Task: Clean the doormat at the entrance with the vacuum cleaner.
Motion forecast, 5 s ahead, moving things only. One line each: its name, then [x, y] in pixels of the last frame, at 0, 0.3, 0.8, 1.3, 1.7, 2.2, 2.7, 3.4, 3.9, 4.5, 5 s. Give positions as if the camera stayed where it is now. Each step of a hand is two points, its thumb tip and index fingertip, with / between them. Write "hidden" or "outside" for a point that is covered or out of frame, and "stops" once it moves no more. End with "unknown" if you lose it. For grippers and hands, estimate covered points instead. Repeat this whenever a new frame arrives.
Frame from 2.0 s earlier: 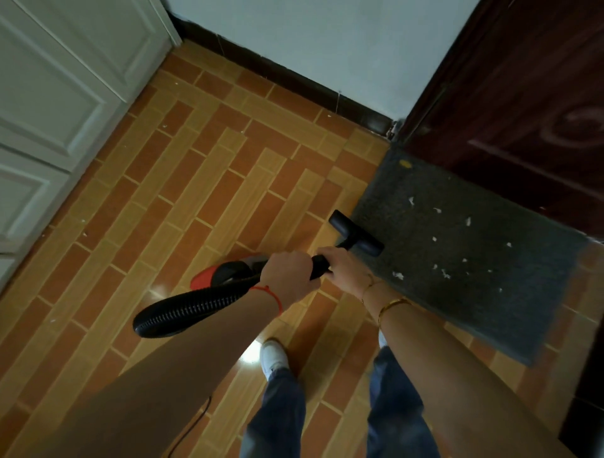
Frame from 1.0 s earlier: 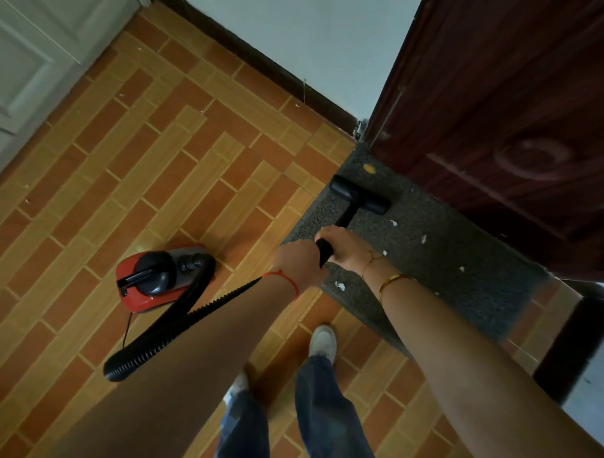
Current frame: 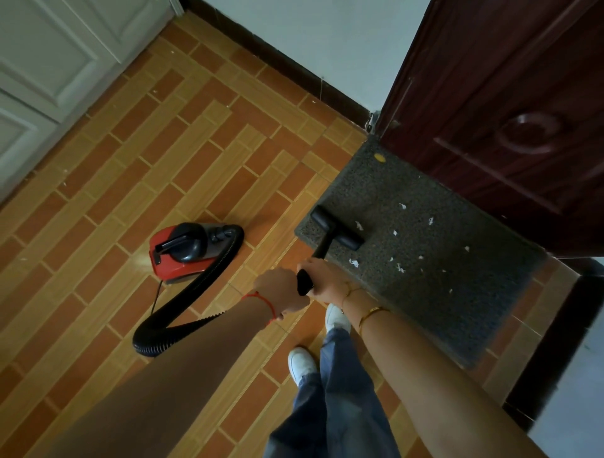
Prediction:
black vacuum wand with floor nozzle and hose: [316, 259] [313, 264] [358, 220] [397, 166] [403, 152] [383, 186] [347, 239] [340, 250] [384, 196] [416, 151] [397, 175]
left hand: [297, 295]/[289, 304] [296, 301]/[288, 308] [348, 250]/[341, 258] [392, 194]/[390, 202] [399, 178]/[394, 183] [374, 215]/[369, 219] [335, 276]/[325, 276] [324, 286]/[315, 288] [372, 224]/[369, 230] [407, 175]/[403, 180] [392, 203]/[385, 206]
right hand: [308, 282]/[304, 276] [312, 287]/[303, 281] [355, 242]/[346, 239] [389, 192]/[385, 189] [395, 178]/[392, 174] [372, 211]/[372, 207] [340, 263]/[336, 258] [335, 269]/[331, 270] [373, 221]/[372, 216] [404, 178]/[405, 172] [388, 201]/[387, 197]

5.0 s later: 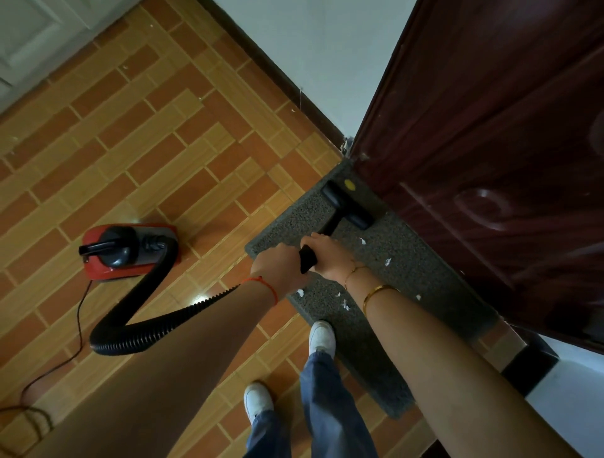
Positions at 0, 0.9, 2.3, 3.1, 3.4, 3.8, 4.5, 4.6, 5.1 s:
black vacuum wand with floor nozzle and hose: [321, 236] [235, 350] [380, 249] [351, 269] [310, 304] [258, 350] [248, 372] [260, 363] [335, 297]
left hand: [302, 271]/[292, 274] [196, 398]/[189, 393] [362, 283]/[355, 282] [332, 304]/[324, 304] [278, 340]/[273, 347] [222, 397]/[211, 398] [211, 423]/[202, 425] [226, 412]/[218, 413] [313, 340]/[308, 342]
right hand: [310, 259]/[309, 255] [227, 366]/[223, 360] [367, 265]/[366, 264] [338, 291]/[337, 287] [299, 320]/[295, 314] [249, 363]/[242, 362] [243, 384]/[236, 382] [255, 375]/[249, 373] [326, 314]/[322, 310]

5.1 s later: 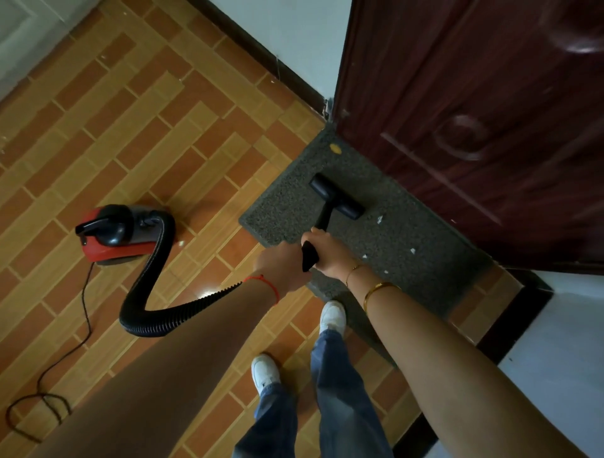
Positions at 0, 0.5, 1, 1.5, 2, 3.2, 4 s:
black vacuum wand with floor nozzle and hose: [319, 230] [355, 181] [339, 194] [280, 262] [242, 309] [381, 231] [393, 225]
left hand: [300, 268]/[295, 270] [341, 213]/[336, 213] [328, 226]/[318, 228] [252, 303]/[245, 305] [207, 355]/[200, 355] [366, 266]/[359, 265] [380, 261]/[372, 260]
right hand: [313, 251]/[309, 249] [349, 206]/[345, 203] [333, 218]/[329, 216] [276, 282]/[269, 278] [236, 328]/[230, 323] [370, 253]/[368, 251] [382, 248]/[380, 246]

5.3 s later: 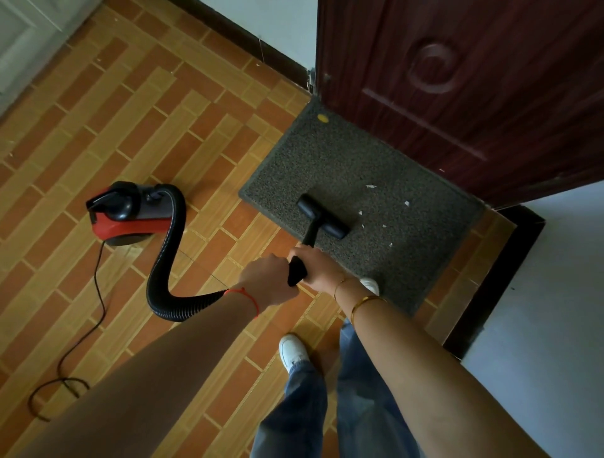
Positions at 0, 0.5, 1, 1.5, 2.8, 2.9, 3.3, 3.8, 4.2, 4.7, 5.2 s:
black vacuum wand with floor nozzle and hose: [307, 246] [345, 207] [385, 159] [404, 136] [329, 260] [323, 268] [332, 262] [359, 228] [386, 196] [425, 165] [435, 160]
left hand: [290, 283]/[280, 282] [334, 240]/[324, 240] [375, 186]/[368, 185] [396, 163]/[388, 161] [315, 301]/[305, 302] [308, 308]/[300, 310] [319, 300]/[309, 299] [354, 255]/[341, 253] [376, 224]/[365, 224] [417, 188]/[408, 188] [429, 185]/[419, 186]
right hand: [303, 267]/[297, 266] [341, 231]/[335, 229] [378, 185]/[373, 182] [397, 161]/[394, 158] [324, 285]/[316, 283] [317, 290]/[311, 287] [326, 284]/[321, 282] [350, 249]/[343, 246] [375, 217]/[370, 215] [413, 189]/[409, 186] [426, 185]/[421, 183]

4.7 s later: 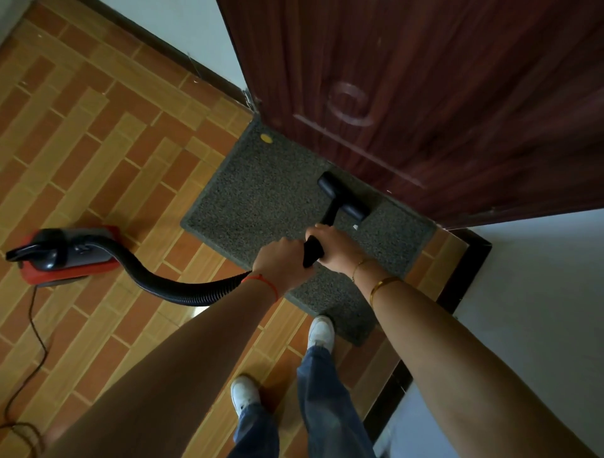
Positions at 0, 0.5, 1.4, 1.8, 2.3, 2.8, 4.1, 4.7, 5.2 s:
black vacuum wand with floor nozzle and hose: [324, 226] [336, 218] [257, 336] [239, 371] [267, 338] [315, 272] [322, 275] [278, 355] [265, 380]
left hand: [308, 259]/[299, 258] [323, 253]/[314, 253] [237, 387]/[223, 388] [216, 426]/[200, 434] [248, 387]/[236, 384] [299, 315]/[292, 316] [310, 321]/[298, 321] [261, 410]/[248, 403] [246, 437]/[233, 433]
right hand: [317, 248]/[314, 244] [332, 241]/[327, 240] [258, 355]/[250, 352] [240, 387]/[232, 382] [266, 356]/[259, 353] [311, 295]/[306, 290] [320, 300]/[313, 295] [277, 375]/[269, 369] [264, 398]/[255, 393]

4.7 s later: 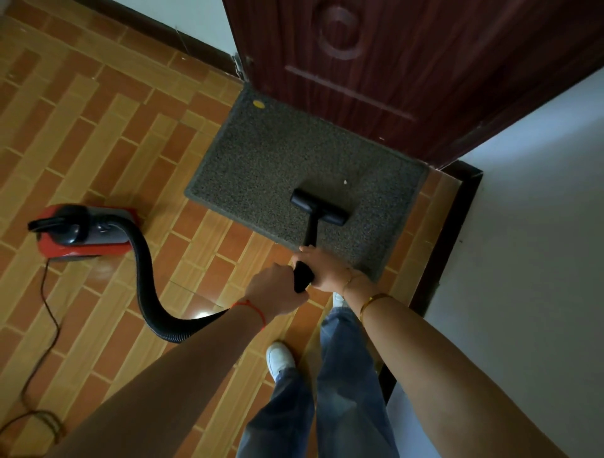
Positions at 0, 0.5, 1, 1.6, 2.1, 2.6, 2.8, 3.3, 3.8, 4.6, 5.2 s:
black vacuum wand with floor nozzle and hose: [309, 246] [299, 270] [324, 224] [350, 169] [365, 149] [359, 164] [349, 183] [316, 250] [296, 296] [348, 233] [393, 171]
left hand: [302, 288]/[288, 287] [290, 315]/[277, 315] [316, 260]/[304, 261] [342, 202]/[333, 203] [358, 180]/[348, 181] [352, 195]/[344, 196] [342, 217]/[333, 219] [306, 290]/[295, 289] [282, 341]/[269, 339] [339, 270]/[330, 268] [387, 202]/[378, 200]
right hand: [309, 271]/[300, 268] [299, 295]/[290, 291] [322, 249]/[314, 246] [349, 196]/[340, 192] [362, 175]/[354, 172] [356, 190]/[349, 188] [348, 209]/[339, 206] [314, 273]/[307, 271] [292, 318]/[286, 314] [340, 258]/[336, 254] [386, 200]/[381, 195]

